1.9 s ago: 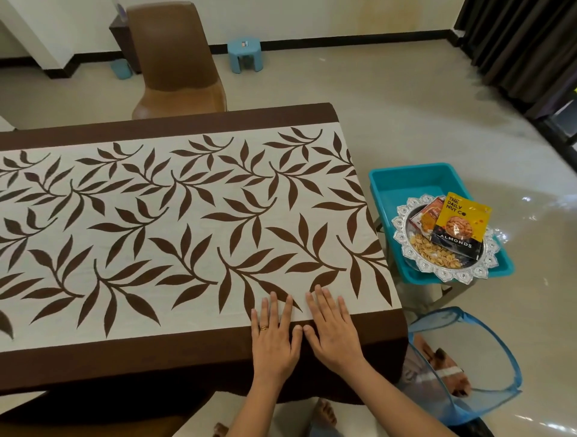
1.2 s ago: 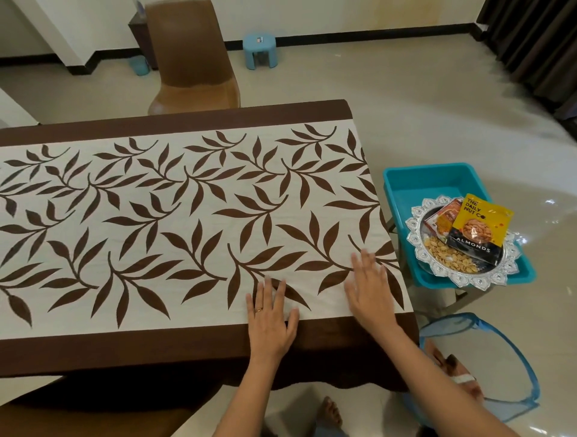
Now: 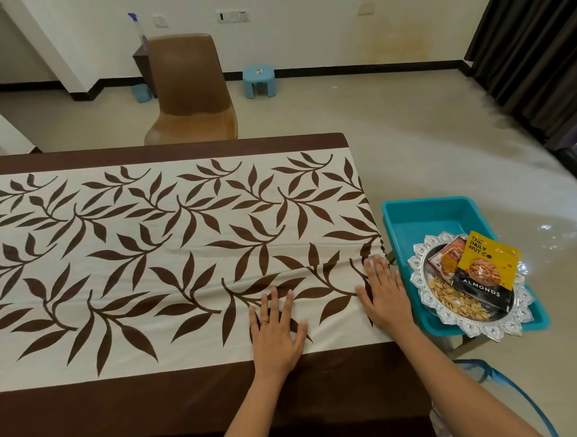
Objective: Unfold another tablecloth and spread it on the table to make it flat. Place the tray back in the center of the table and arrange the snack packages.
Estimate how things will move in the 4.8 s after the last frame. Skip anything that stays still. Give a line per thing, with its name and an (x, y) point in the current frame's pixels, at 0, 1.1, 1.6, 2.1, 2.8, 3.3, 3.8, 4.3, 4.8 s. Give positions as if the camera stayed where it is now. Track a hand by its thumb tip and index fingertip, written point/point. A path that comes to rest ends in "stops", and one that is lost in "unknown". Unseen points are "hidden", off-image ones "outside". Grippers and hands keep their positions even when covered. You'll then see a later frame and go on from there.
brown and white leaf-print tablecloth: (171, 259) (168, 251) (166, 257) (188, 247) (148, 253) stops
ornate silver tray: (470, 285) (470, 285) (470, 285) (470, 285) (472, 281) (462, 284) (499, 233) (319, 189) (109, 216)
yellow almond packet: (486, 271) (486, 271) (486, 271) (486, 271) (486, 271) (484, 268) (524, 209) (335, 157) (117, 179)
small orange snack packet: (450, 258) (450, 258) (450, 258) (450, 258) (450, 258) (449, 254) (476, 198) (287, 159) (66, 195)
pile of tan snack crumbs: (457, 301) (457, 301) (457, 301) (457, 301) (457, 301) (456, 299) (491, 250) (312, 212) (103, 239)
left hand: (302, 320)/(287, 291) (148, 391)/(132, 365) (236, 364)/(228, 330) (302, 334)/(299, 301) (425, 292)/(410, 272) (426, 288)/(419, 272) (445, 239)/(446, 217) (267, 215)/(260, 191) (49, 261)/(38, 242)
right hand: (359, 285)/(368, 258) (349, 386)/(362, 341) (273, 373)/(284, 335) (332, 335)/(343, 305) (491, 317)/(505, 337) (499, 322)/(510, 316) (545, 269)/(555, 262) (367, 217)/(372, 206) (164, 224)/(167, 214)

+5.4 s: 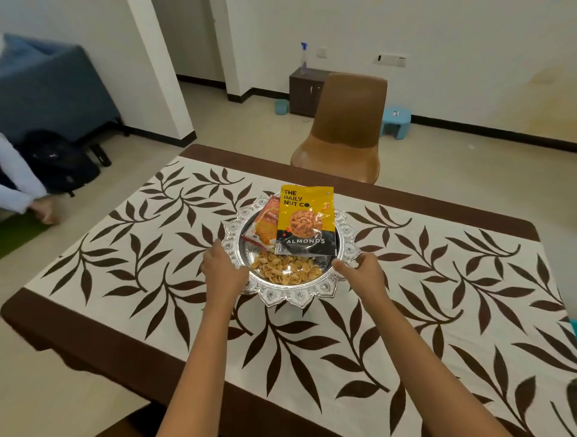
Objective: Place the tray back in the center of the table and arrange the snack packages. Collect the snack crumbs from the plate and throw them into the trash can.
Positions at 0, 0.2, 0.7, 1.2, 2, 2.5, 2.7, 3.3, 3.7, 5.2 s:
yellow almond packet: (306, 221) (306, 220) (316, 218) (309, 198) (458, 263) (462, 320) (463, 320) (456, 324) stops
small orange snack packet: (265, 223) (267, 221) (269, 213) (266, 205) (389, 230) (400, 293) (399, 294) stops
pile of tan snack crumbs: (286, 268) (292, 265) (292, 265) (292, 265) (292, 265) (292, 265) (292, 265) (292, 265) (271, 262) (263, 237)
left hand: (248, 258)/(230, 241) (263, 229)/(250, 225) (259, 226)/(261, 219) (253, 224)/(251, 211) (379, 241)/(374, 232) (415, 325)/(407, 294) (423, 331)/(407, 294) (279, 251)/(270, 230) (259, 261)/(260, 257) (253, 224)/(259, 217)
right hand: (331, 257)/(347, 255) (328, 235)/(355, 232) (331, 237)/(349, 226) (340, 217)/(340, 211) (482, 292)/(481, 282) (450, 329)/(475, 310) (436, 335)/(454, 314) (310, 248)/(315, 220) (268, 272)/(270, 239) (295, 224)/(289, 222)

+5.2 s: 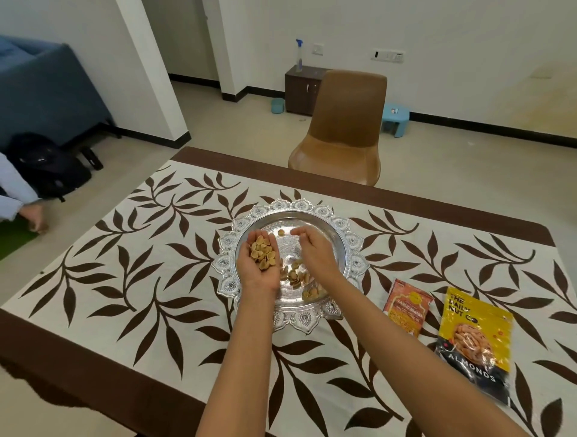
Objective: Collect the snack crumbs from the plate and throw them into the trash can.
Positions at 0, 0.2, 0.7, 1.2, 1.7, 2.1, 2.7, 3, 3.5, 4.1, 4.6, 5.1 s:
pile of tan snack crumbs: (262, 252) (249, 251) (244, 257) (245, 261) (275, 262) (272, 267) (245, 257) (250, 260) (256, 260) (298, 261) (438, 331) outside
left hand: (250, 237)/(257, 230) (238, 237)/(244, 229) (234, 242)/(243, 232) (236, 246)/(247, 233) (258, 249)/(273, 233) (263, 249)/(278, 238) (229, 243)/(241, 229) (234, 246)/(246, 232) (243, 246)/(255, 232) (275, 239)/(294, 228) (432, 305)/(449, 291) outside
right hand: (297, 236)/(290, 233) (258, 265)/(264, 242) (254, 275)/(250, 254) (291, 235)/(290, 242) (282, 238)/(276, 240) (267, 232)/(250, 225) (264, 290)/(264, 247) (266, 273)/(265, 258) (290, 230)/(291, 245) (314, 241)/(294, 232) (473, 320)/(456, 293) outside

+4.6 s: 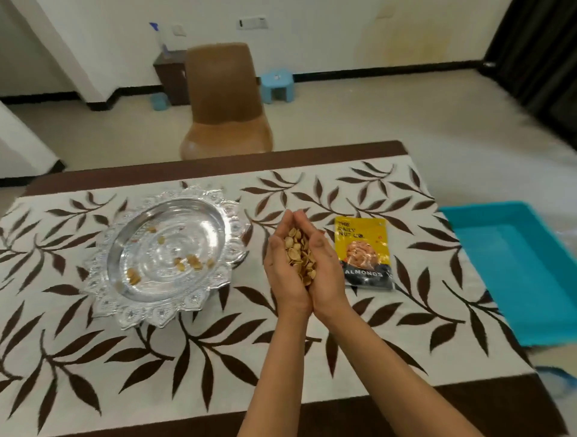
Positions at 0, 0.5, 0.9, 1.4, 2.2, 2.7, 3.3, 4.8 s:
pile of tan snack crumbs: (299, 256) outside outside outside outside outside outside hidden
left hand: (285, 237)/(300, 219) outside outside outside outside outside outside (284, 287)/(310, 286)
right hand: (320, 236)/(304, 219) outside outside outside outside outside outside (369, 289)/(348, 291)

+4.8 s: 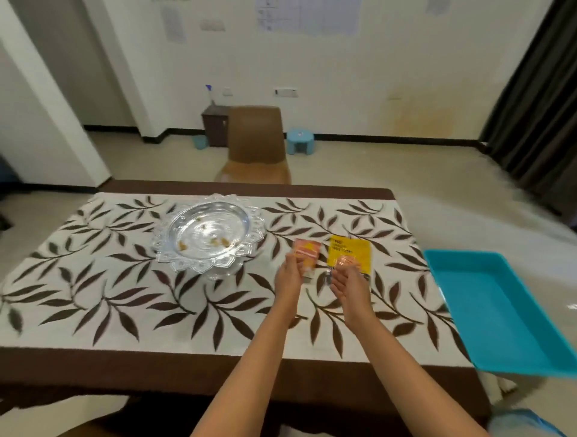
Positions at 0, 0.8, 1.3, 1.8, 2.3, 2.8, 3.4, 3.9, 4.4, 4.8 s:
small bunch of tan snack crumbs: (219, 241) (219, 241) (219, 241) (219, 241) (219, 241) (204, 234) (183, 223) (188, 220) (164, 224) (153, 231)
left hand: (286, 253)/(303, 258) (179, 245)/(177, 232) (173, 253)/(169, 231) (177, 254)/(170, 230) (177, 250)/(182, 238) (165, 242)/(173, 229) (175, 225)/(189, 213) (192, 224)/(194, 220) (160, 226)/(162, 225) (151, 233)/(154, 233)
right hand: (341, 263)/(328, 266) (201, 252)/(215, 235) (201, 224)/(207, 211) (195, 252)/(187, 256) (230, 243)/(226, 236) (182, 254)/(187, 256) (188, 217)/(187, 229) (191, 212)/(183, 214) (198, 220)/(199, 214) (183, 246)/(176, 240)

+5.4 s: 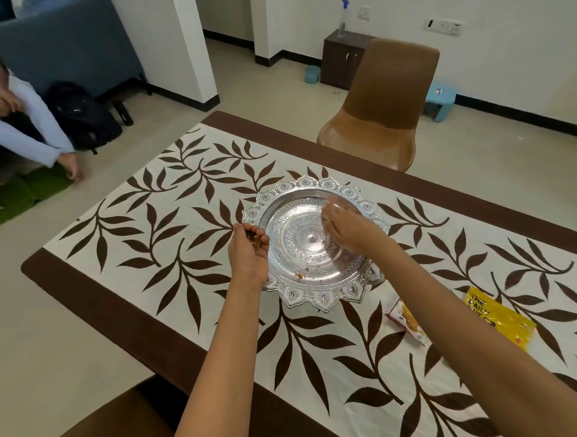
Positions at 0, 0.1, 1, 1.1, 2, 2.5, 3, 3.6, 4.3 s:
small bunch of tan snack crumbs: (252, 236) (253, 236) (261, 240) (260, 240) (261, 240) (264, 238) (263, 235) (423, 353) outside
left hand: (245, 223)/(253, 227) (247, 224)/(254, 228) (253, 224)/(257, 227) (253, 224)/(257, 227) (255, 227)/(260, 228) (252, 224)/(262, 226) (255, 223)/(263, 225) (434, 338)/(447, 348) outside
right hand: (329, 223)/(328, 216) (343, 233)/(338, 216) (306, 271)/(301, 261) (304, 277)/(294, 271) (286, 280)/(284, 272) (301, 291)/(297, 283) (317, 279)/(307, 281) (497, 408)/(502, 402) outside

